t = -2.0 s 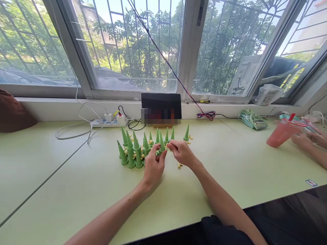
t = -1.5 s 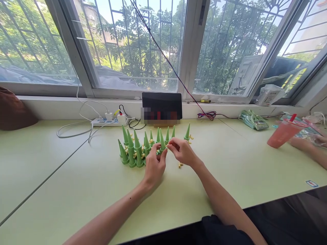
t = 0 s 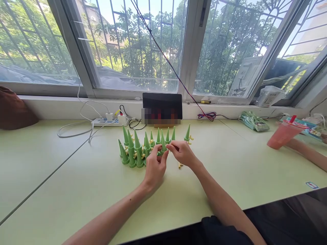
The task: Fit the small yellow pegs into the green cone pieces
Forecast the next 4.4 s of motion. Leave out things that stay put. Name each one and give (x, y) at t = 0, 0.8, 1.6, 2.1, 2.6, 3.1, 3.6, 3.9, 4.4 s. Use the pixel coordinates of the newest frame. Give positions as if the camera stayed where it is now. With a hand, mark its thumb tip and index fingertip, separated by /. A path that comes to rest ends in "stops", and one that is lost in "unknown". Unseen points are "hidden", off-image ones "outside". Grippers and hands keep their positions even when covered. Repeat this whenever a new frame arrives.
right hand: (167, 145)/(176, 153) (168, 145)/(169, 148) (170, 145)/(173, 149) (169, 145)/(172, 150) (170, 145)/(176, 151) (169, 144)/(177, 151) (170, 144)/(171, 150) (170, 144)/(175, 151) (170, 142)/(178, 150)

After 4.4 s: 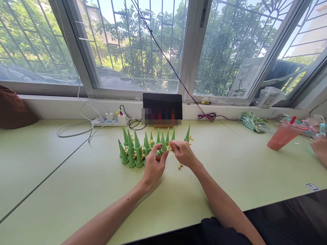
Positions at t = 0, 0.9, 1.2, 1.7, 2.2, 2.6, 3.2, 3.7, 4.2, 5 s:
right hand: (170, 142)/(178, 151) (169, 144)/(177, 152) (169, 143)/(179, 151) (169, 146)/(171, 150) (170, 145)/(177, 151) (168, 144)/(173, 151) (170, 146)/(176, 152) (169, 146)/(171, 151) (170, 147)/(171, 150) (170, 143)/(176, 151)

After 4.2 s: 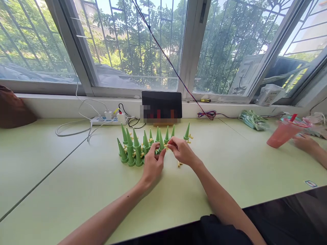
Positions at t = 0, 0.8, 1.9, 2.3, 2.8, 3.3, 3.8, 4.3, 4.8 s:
right hand: (170, 145)/(170, 148) (170, 141)/(175, 149) (168, 144)/(173, 150) (170, 145)/(173, 150) (169, 143)/(177, 150) (168, 144)/(171, 149) (169, 142)/(176, 151) (170, 141)/(177, 150) (169, 145)/(173, 150)

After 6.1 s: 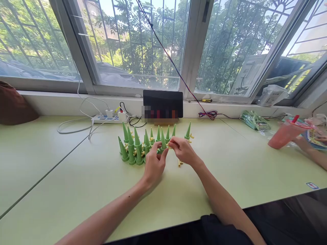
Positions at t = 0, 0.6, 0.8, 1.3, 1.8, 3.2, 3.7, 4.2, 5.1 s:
right hand: (170, 143)/(173, 148) (170, 141)/(177, 150) (171, 139)/(177, 149) (169, 143)/(176, 150) (169, 143)/(177, 150) (168, 146)/(176, 151) (168, 147)/(176, 152) stops

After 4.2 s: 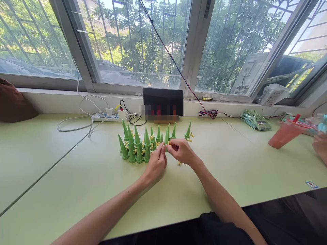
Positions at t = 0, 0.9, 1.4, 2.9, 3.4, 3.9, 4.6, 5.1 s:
green plastic cone: (167, 141) (168, 140) (167, 141) (168, 141) (169, 143) (167, 155) stops
small yellow peg: (167, 145) hidden hidden hidden (168, 148) (173, 159) stops
right hand: (168, 146)/(177, 150) (167, 148)/(175, 151) (170, 148)/(177, 151) (170, 147)/(177, 151) (175, 134)/(183, 145) (176, 133)/(184, 144) (176, 137)/(179, 143) (177, 145)/(176, 147)

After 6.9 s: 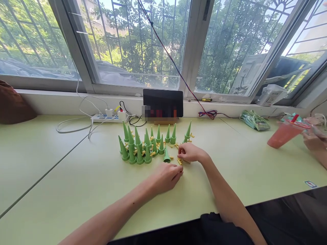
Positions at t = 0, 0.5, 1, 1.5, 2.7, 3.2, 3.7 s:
green plastic cone: (167, 156) (167, 156) (167, 156) hidden hidden (169, 157) (178, 157)
small yellow peg: hidden (179, 155) (172, 146) (168, 147) (173, 141) stops
left hand: (181, 172)/(177, 178) (181, 172)/(177, 178) (176, 159)/(174, 166) (170, 150)/(169, 155) (169, 152)/(167, 158) (172, 156)/(174, 155) (174, 158)/(173, 159)
right hand: (180, 157)/(181, 157) (183, 159)/(182, 158) (175, 146)/(177, 149) (170, 150)/(172, 152) (173, 142)/(174, 144) (175, 140)/(175, 142) (175, 140)/(174, 142)

